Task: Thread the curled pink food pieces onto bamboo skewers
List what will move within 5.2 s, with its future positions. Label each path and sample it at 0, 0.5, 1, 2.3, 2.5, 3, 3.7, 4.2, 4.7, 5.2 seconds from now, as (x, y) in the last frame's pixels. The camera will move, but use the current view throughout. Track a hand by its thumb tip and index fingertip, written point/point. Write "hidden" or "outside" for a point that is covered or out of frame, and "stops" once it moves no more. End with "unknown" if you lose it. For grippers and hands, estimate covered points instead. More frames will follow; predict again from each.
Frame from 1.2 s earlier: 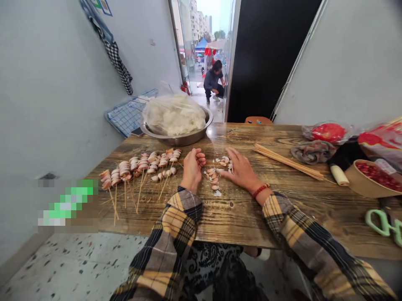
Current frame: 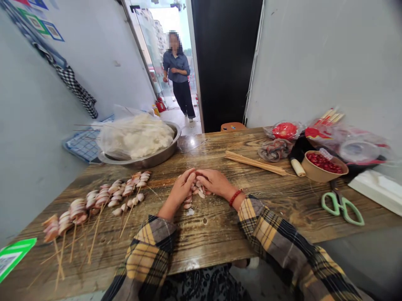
bundle of bamboo skewers: (256, 163) (257, 165) (230, 167) (227, 161) (233, 159) (239, 164) stops
single bamboo skewer: hidden hidden hidden hidden hidden (229, 165) (227, 173) stops
left hand: (197, 176)/(197, 170) (181, 171)/(181, 168) (184, 170)/(188, 169) (167, 168)/(174, 170) (168, 168)/(175, 170) (169, 168)/(174, 170) (168, 169)/(175, 170) (170, 168)/(177, 170) (177, 168)/(181, 170) (199, 178)/(200, 177)
right hand: (199, 178)/(195, 174) (243, 163)/(245, 156) (221, 167)/(221, 165) (229, 165)/(228, 162) (235, 163)/(233, 158) (235, 173)/(235, 173) (233, 174)/(235, 176) stops

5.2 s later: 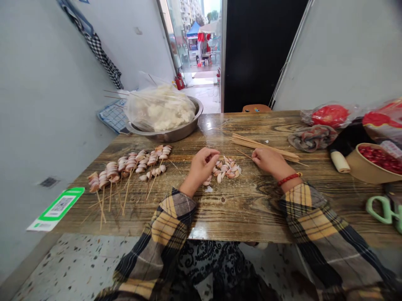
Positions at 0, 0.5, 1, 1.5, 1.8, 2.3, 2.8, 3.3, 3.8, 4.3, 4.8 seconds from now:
single bamboo skewer: (247, 156) (248, 152) (246, 154) (249, 153) (250, 154) (249, 154) (250, 153) (234, 143) (218, 153) stops
curled pink food piece: hidden hidden (216, 157) (212, 156) (213, 154) (208, 150) (208, 150) (212, 151) (212, 152) (214, 153) (216, 156)
left hand: (219, 156)/(220, 156) (234, 178)/(234, 179) (219, 156)/(218, 158) (216, 155)/(213, 154) (216, 153)/(217, 152) (211, 149)/(210, 152) (210, 150)/(209, 151) (213, 152)/(214, 149) (213, 152)/(213, 151) (217, 153)/(218, 155) (220, 156)/(216, 158)
right hand: (255, 158)/(253, 160) (256, 155)/(255, 155) (254, 154)/(255, 157) (256, 154)/(257, 157) (258, 154)/(258, 157) (257, 155)/(256, 156) (258, 154)/(257, 155) (240, 149)/(235, 148) (225, 163)/(215, 153) (225, 158)/(215, 151) (223, 159)/(219, 156)

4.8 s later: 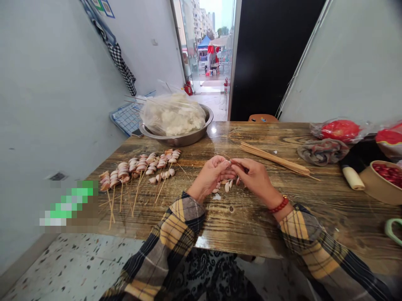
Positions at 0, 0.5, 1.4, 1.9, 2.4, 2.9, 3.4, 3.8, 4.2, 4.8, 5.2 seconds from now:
single bamboo skewer: (232, 162) (238, 167) (241, 161) (240, 168) (242, 167) (240, 167) (242, 157) (236, 164) (237, 161) (233, 163) (234, 162)
curled pink food piece: (228, 163) (231, 162) (237, 161) (235, 167) (237, 166) (237, 166) (226, 163) (232, 166) (230, 161) (225, 159) (225, 157)
left hand: (233, 163)/(228, 165) (236, 167)/(233, 169) (223, 158)/(223, 162) (227, 173)/(227, 172) (220, 172)/(226, 172) (225, 173)/(225, 175) (229, 164)/(227, 167) (233, 167)/(235, 170) (232, 163)/(231, 164) (222, 157)/(223, 156) (226, 158)/(224, 154)
right hand: (235, 167)/(230, 163) (234, 171)/(235, 175) (238, 164)/(239, 165) (240, 171)/(239, 172) (241, 174)/(241, 175) (240, 175)/(240, 177) (244, 163)/(238, 158) (235, 169)/(230, 165) (240, 164)/(235, 157) (242, 171)/(232, 161) (243, 170)/(234, 161)

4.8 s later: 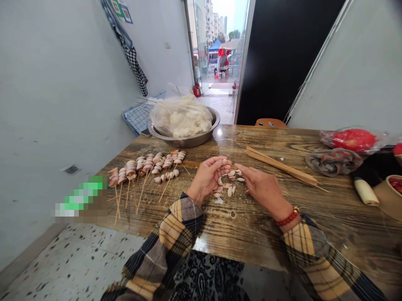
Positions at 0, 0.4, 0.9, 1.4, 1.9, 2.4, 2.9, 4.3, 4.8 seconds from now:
single bamboo skewer: (236, 166) (237, 166) (236, 165) (242, 168) (242, 169) (248, 168) (242, 169) (242, 161) (235, 166)
curled pink food piece: (228, 162) (228, 160) (226, 160) (238, 170) (237, 171) (238, 171) (238, 171) (226, 159) (227, 160)
left hand: (225, 160)/(226, 159) (228, 162)/(227, 158) (229, 160)/(229, 161) (243, 174)/(239, 170) (244, 174)/(241, 171) (240, 170)/(236, 168) (243, 174)/(243, 173) (227, 160)/(229, 161) (227, 160)/(228, 160)
right hand: (244, 176)/(235, 165) (245, 175)/(237, 165) (244, 174)/(236, 165) (241, 172)/(239, 170) (240, 171)/(241, 172) (250, 166)/(248, 171) (241, 172)/(241, 175) (249, 169)/(241, 160) (243, 175)/(234, 166)

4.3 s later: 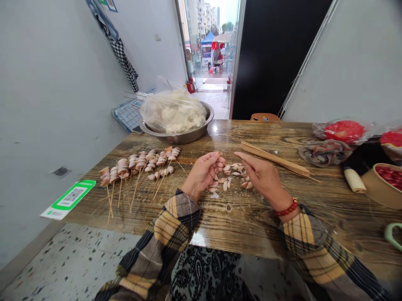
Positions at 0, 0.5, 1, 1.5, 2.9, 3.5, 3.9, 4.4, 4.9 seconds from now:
single bamboo skewer: (236, 156) (229, 162) (228, 161) (228, 162) (251, 152) (251, 153) (250, 154) (248, 156) (241, 160)
curled pink food piece: (220, 155) (221, 155) (222, 157) (223, 158) (246, 150) (247, 150) (245, 152) (243, 154) (237, 158)
curled pink food piece: hidden hidden hidden hidden hidden hidden hidden (224, 167) (219, 157)
left hand: (222, 156)/(223, 157) (221, 155)/(222, 155) (223, 156)/(224, 157) (227, 158)/(226, 159) (223, 157)/(223, 158) (218, 176)/(216, 178) (222, 174)/(223, 174) (227, 169)/(227, 166) (225, 163)/(221, 158)
right hand: (243, 164)/(235, 155) (238, 169)/(228, 161) (238, 171)/(227, 161) (238, 170)/(227, 164) (250, 156)/(243, 156) (252, 154)/(245, 154) (249, 156)/(243, 156) (246, 159)/(241, 159) (242, 163)/(235, 163)

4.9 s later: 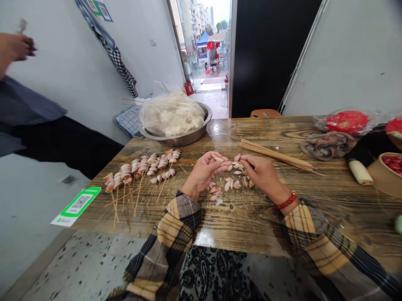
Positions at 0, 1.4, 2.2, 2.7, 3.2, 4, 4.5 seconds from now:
curled pink food piece: (237, 157) (234, 161) stops
left hand: (225, 162)/(220, 158) (224, 159)/(223, 160) (211, 153)/(212, 153) (212, 152)/(212, 153) (213, 153)/(214, 151) (216, 153)/(214, 151) (217, 152)/(212, 149)
right hand: (242, 162)/(235, 162) (239, 165)/(233, 166) (237, 167)/(232, 169) stops

